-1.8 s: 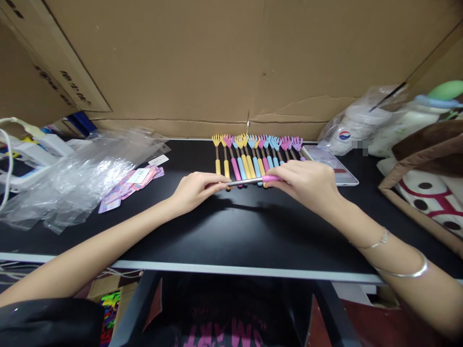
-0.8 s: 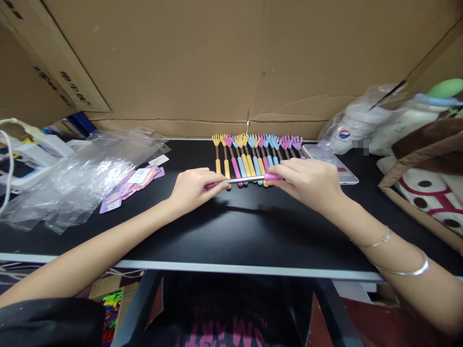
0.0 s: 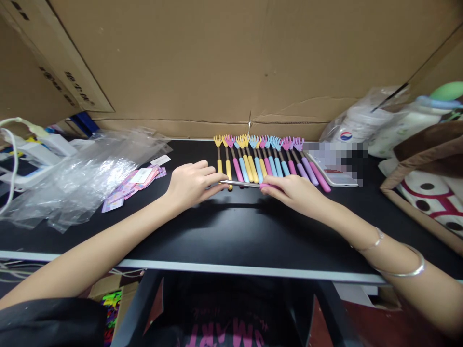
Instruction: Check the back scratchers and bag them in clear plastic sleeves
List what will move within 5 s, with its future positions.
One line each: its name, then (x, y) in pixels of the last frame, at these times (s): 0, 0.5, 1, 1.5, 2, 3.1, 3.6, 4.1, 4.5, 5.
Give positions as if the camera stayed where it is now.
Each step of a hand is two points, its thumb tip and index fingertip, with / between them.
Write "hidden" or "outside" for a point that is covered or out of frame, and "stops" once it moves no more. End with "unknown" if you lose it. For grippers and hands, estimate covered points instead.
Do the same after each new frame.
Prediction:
pink telescopic back scratcher: (250, 185) (251, 184) (248, 178) (247, 176) (247, 180) (249, 184) (247, 178) (247, 176) (245, 182) (245, 187)
left hand: (229, 185)/(221, 181) (229, 185)/(221, 187) (224, 179)/(217, 180) (223, 178)/(217, 178) (224, 179)/(218, 174) (228, 184)/(222, 190) (223, 179)/(219, 179) (224, 177)/(218, 178) (223, 180)/(218, 179) (226, 180)/(222, 180)
right hand: (261, 187)/(266, 194) (262, 186)/(268, 187) (270, 179)/(277, 179) (270, 175)/(273, 181) (271, 178)/(274, 194) (263, 185)/(277, 187) (266, 182)/(270, 178) (266, 180)/(272, 180) (262, 185)/(262, 189) (261, 189)/(265, 201)

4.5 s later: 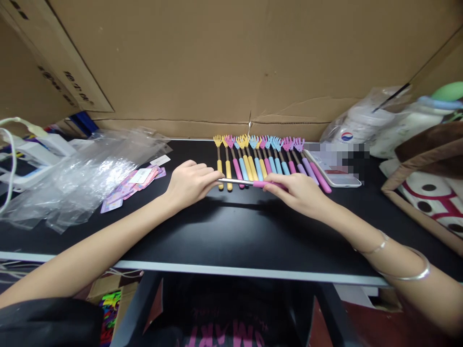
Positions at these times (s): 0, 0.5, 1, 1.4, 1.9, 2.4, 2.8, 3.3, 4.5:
right hand: (262, 185)/(262, 190) (261, 190)/(265, 202) (259, 187)/(259, 191) (259, 189)/(265, 185) (264, 187)/(269, 183) (275, 178)/(278, 179) (268, 184)/(270, 186) (270, 180)/(273, 186) (264, 183)/(279, 198)

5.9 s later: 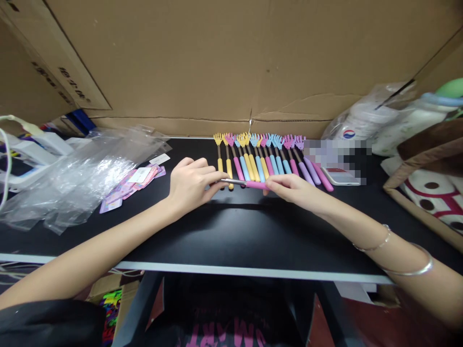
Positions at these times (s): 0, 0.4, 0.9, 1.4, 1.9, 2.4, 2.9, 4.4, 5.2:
pink telescopic back scratcher: (240, 182) (240, 182) (242, 178) (254, 181) (251, 195) (251, 196) (250, 195) (249, 195) (250, 186)
left hand: (229, 180)/(225, 177) (230, 180)/(226, 177) (226, 178)/(227, 176) (223, 187)/(224, 180) (219, 196)/(221, 191) (220, 197)/(222, 192) (221, 198)/(222, 193) (219, 195)/(216, 190) (228, 187)/(226, 183)
right hand: (263, 182)/(265, 197) (261, 182)/(264, 198) (264, 185)/(268, 187) (286, 185)/(291, 184) (286, 199)/(291, 197) (285, 200)/(289, 197) (285, 200)/(288, 197) (276, 198)/(276, 197) (262, 190)/(267, 188)

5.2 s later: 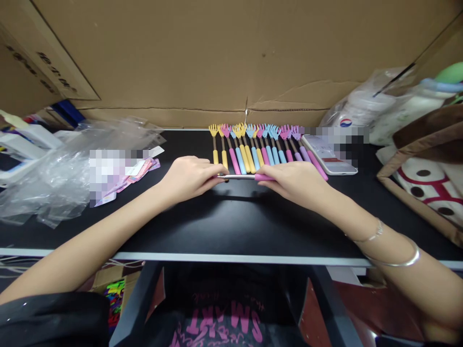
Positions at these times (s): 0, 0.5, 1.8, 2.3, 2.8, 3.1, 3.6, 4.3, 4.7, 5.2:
pink telescopic back scratcher: (246, 176) (249, 163) (255, 164) (266, 166) (269, 158) (269, 154) (270, 162) (247, 153) (249, 146) (250, 145)
left hand: (224, 178)/(222, 174) (202, 163)/(200, 163) (195, 172)/(197, 178) (211, 172)/(209, 178) (188, 163)/(186, 168) (184, 158)/(184, 163) (214, 165)/(209, 166) (204, 154)/(202, 153) (194, 132)/(187, 139) (200, 143)/(196, 140)
right hand: (257, 180)/(263, 178) (292, 168)/(299, 179) (315, 171)/(310, 178) (287, 168)/(288, 177) (324, 152)/(323, 162) (320, 155)/(324, 164) (286, 163)/(292, 171) (292, 159)/(293, 162) (298, 150)/(296, 154) (299, 142)/(307, 146)

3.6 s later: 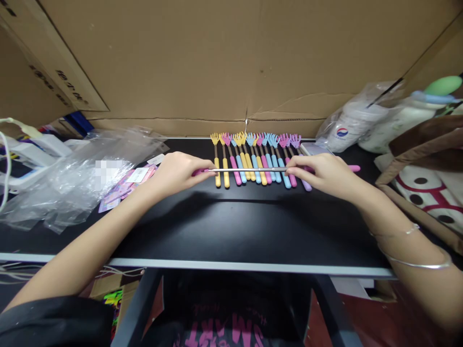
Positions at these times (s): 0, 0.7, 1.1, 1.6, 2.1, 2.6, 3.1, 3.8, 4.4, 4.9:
pink telescopic back scratcher: (269, 170) (246, 161) (248, 155) (249, 154) (246, 164) (250, 137) (252, 136) (249, 154) (253, 137) (244, 155)
left hand: (215, 172)/(210, 173) (205, 162)/(204, 160) (196, 141)/(190, 148) (202, 151)/(198, 149) (210, 156)/(203, 152) (181, 128)/(179, 133) (170, 120)/(173, 126) (208, 151)/(203, 149) (169, 124)/(168, 129) (204, 152)/(201, 148)
right hand: (284, 171)/(291, 178) (290, 167)/(292, 169) (295, 158)/(294, 162) (296, 151)/(305, 154) (281, 163)/(283, 166) (325, 132)/(329, 136) (338, 129)/(346, 131) (301, 144)/(300, 153) (350, 127)/(347, 134) (294, 149)/(291, 158)

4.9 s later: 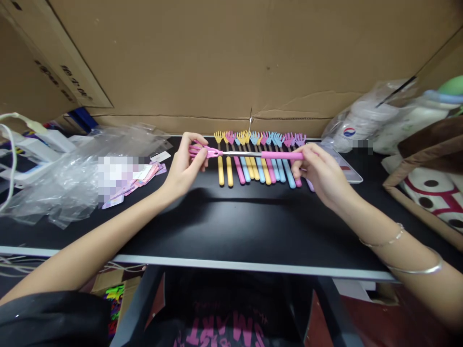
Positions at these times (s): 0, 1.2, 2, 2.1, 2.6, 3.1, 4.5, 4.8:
pink telescopic back scratcher: (250, 154) (251, 156) (264, 138) (261, 141) (251, 154) (262, 135) (265, 136) (255, 144)
left hand: (209, 150)/(206, 146) (213, 155)/(208, 145) (181, 124)/(181, 130) (180, 126)/(180, 130) (215, 155)/(210, 147) (191, 133)/(184, 128) (183, 126)/(177, 129) (186, 132)/(181, 134)
right hand: (301, 149)/(297, 157) (299, 149)/(296, 162) (363, 128)/(357, 143) (360, 131)/(353, 146) (302, 148)/(303, 162) (354, 126)/(351, 143) (365, 127)/(363, 148) (345, 130)/(343, 151)

